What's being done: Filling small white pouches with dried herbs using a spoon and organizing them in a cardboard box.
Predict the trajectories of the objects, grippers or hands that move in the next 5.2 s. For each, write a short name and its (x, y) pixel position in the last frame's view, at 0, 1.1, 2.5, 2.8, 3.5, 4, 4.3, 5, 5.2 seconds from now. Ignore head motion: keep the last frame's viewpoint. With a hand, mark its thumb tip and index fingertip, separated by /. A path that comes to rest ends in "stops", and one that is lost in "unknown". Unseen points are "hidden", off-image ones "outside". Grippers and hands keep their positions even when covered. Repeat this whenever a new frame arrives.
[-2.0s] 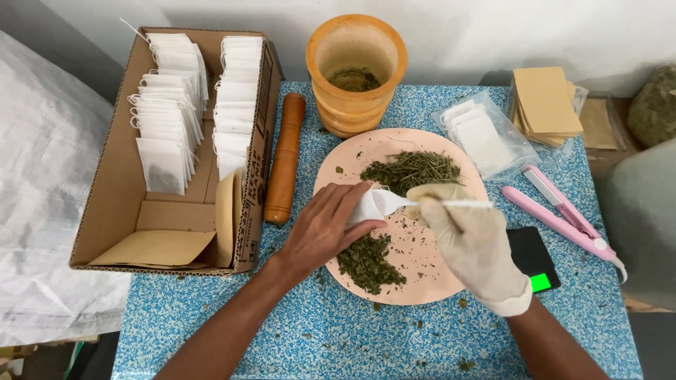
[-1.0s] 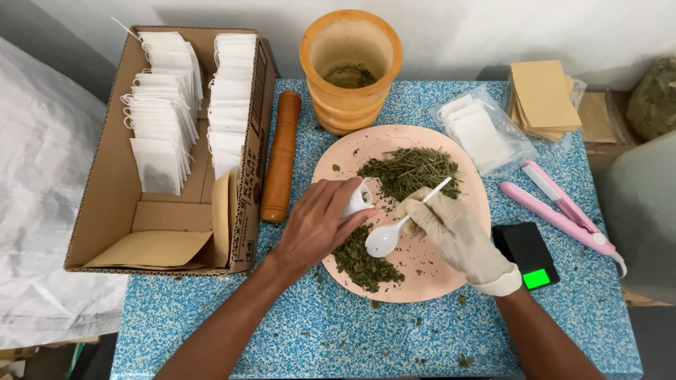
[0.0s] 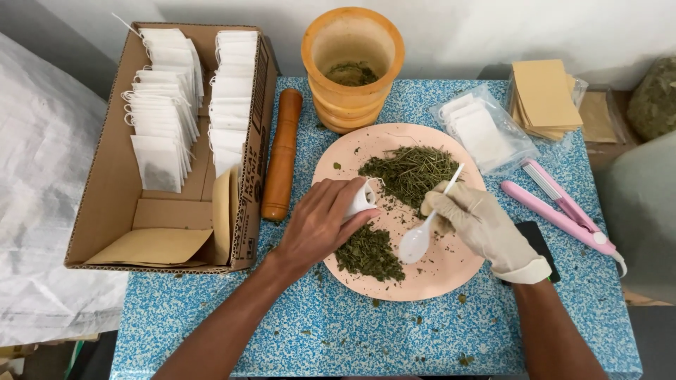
white plastic spoon: (428, 220) (436, 199) (398, 241) (395, 251) stops
white drawstring pouch: (359, 202) (364, 207) (353, 203) (356, 204) (375, 207) (375, 211) (372, 208) (376, 190) (376, 192)
left hand: (374, 213)/(365, 182) (383, 225)/(374, 183) (372, 212)/(358, 178) (375, 215)/(360, 179) (367, 213)/(364, 190) (370, 208)/(366, 208) (363, 202)/(359, 201) (359, 195)/(360, 187) (360, 200)/(357, 187)
right hand: (430, 194)/(422, 208) (455, 169)/(434, 190) (431, 269)/(394, 240) (426, 264)/(389, 254) (386, 195)/(387, 176) (384, 194)/(382, 189) (368, 205)/(368, 191) (360, 203)/(359, 192) (356, 217)/(359, 205)

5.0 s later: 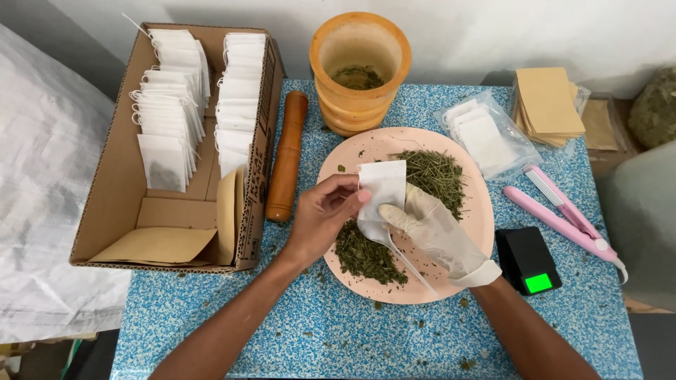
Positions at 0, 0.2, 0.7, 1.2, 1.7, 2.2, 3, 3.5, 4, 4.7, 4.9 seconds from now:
white drawstring pouch: (381, 190) (381, 192) (397, 188) (391, 183) (389, 187) (390, 188) (395, 200) (385, 197) (376, 196) stops
left hand: (364, 195)/(365, 187) (366, 199)/(362, 187) (378, 211)/(376, 198) (375, 207)/(376, 202) (374, 209)/(375, 205) (376, 210)/(375, 210) (377, 213)/(377, 211) (369, 208)/(369, 204) (368, 201)/(369, 206) (374, 208)/(376, 201) (368, 205)/(370, 196)
right hand: (365, 203)/(364, 192) (361, 216)/(364, 205) (368, 205)/(382, 224) (370, 197)/(376, 197) (363, 203)/(379, 203) (367, 208)/(377, 199) (367, 201)/(370, 195) (371, 205)/(379, 196) (383, 203)/(381, 201) (389, 200)/(385, 202) (376, 214)/(378, 206)

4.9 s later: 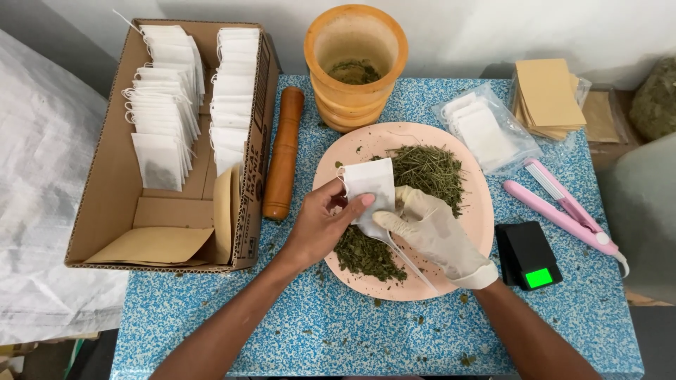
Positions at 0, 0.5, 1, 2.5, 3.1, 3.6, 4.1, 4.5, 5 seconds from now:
white drawstring pouch: (370, 190) (377, 176) (378, 180) (389, 211) (396, 215) (421, 197) (540, 224) (537, 231) (535, 232)
left hand: (365, 202)/(368, 193) (368, 205)/(365, 207) (370, 205)/(366, 207) (363, 193)/(368, 201) (366, 196)/(372, 189) (358, 188)/(365, 190) (383, 221)/(390, 201) stops
right hand: (374, 210)/(376, 203) (377, 203)/(382, 200) (381, 206)/(385, 209) (386, 201)/(392, 195) (390, 204)/(395, 199) (422, 187)/(426, 184) (555, 218)/(561, 213) (570, 224)/(587, 218) (557, 224)/(575, 233)

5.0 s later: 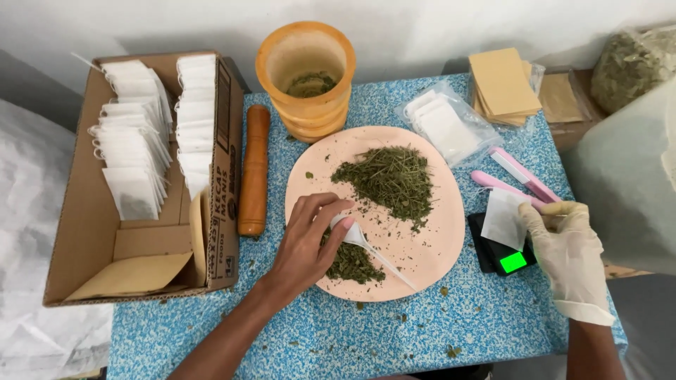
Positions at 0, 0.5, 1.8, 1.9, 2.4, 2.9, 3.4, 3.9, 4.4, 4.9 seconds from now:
white drawstring pouch: (506, 218) (504, 218) (280, 162) (247, 158) (136, 179) (138, 200) stops
left hand: (348, 225)/(352, 204) (348, 225)/(353, 204) (264, 167)/(272, 160) (231, 166)/(229, 159) (134, 197)/(114, 160) (115, 198)/(115, 186) (122, 209)/(110, 168) (197, 196)/(182, 163) (371, 179)/(364, 159) (466, 161)/(460, 136)
right hand: (525, 208)/(544, 215) (522, 207)/(538, 209) (286, 156)/(288, 129) (247, 150)/(247, 132) (144, 172)/(144, 172) (136, 187)/(156, 182) (146, 184)/(156, 181) (198, 162)/(192, 155) (379, 172)/(385, 158) (471, 165)/(473, 156)

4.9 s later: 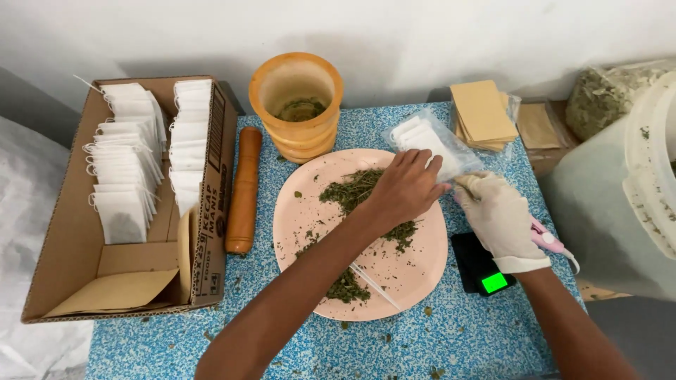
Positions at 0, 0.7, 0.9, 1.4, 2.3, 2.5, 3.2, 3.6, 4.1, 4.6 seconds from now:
white drawstring pouch: hidden hidden (435, 155) (447, 164) (363, 210) (333, 208) (321, 209) (321, 224) (327, 231) (324, 230)
left hand: (445, 184)/(439, 161) (429, 175)/(441, 161) (427, 178)/(443, 159) (424, 180)/(440, 163) (336, 211)/(342, 199) (322, 214)/(319, 195) (324, 213)/(315, 182) (324, 222)/(320, 204) (330, 230)/(332, 214) (325, 229)/(321, 204)
right hand: (452, 188)/(453, 179) (451, 176)/(450, 174) (453, 178)/(452, 172) (469, 175)/(468, 168) (390, 192)/(387, 190) (359, 214)/(355, 207) (347, 216)/(345, 206) (347, 221)/(342, 220) (346, 218)/(341, 215) (333, 227)/(341, 226)

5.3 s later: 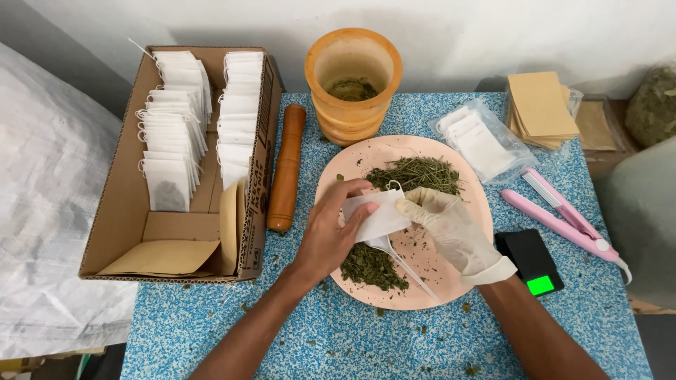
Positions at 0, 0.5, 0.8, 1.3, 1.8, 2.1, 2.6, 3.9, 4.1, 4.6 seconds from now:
white plastic spoon: (397, 258) (397, 258) (397, 258) (397, 258) (397, 258) (397, 258) (397, 258) (442, 207) (432, 222) (427, 222)
left hand: (374, 206)/(369, 182) (400, 227)/(398, 194) (389, 221)/(394, 196) (393, 225)/(398, 197) (394, 226)/(396, 206) (389, 227)/(396, 207) (379, 221)/(386, 204) (366, 216)/(375, 198) stops
right hand: (397, 207)/(401, 213) (393, 204)/(391, 207) (404, 194)/(398, 210) (401, 210)/(400, 207) (385, 218)/(386, 208) (386, 218)/(388, 211) (396, 213)/(393, 204) (442, 194)/(431, 203) (434, 206)/(418, 218) (433, 203)/(415, 216)

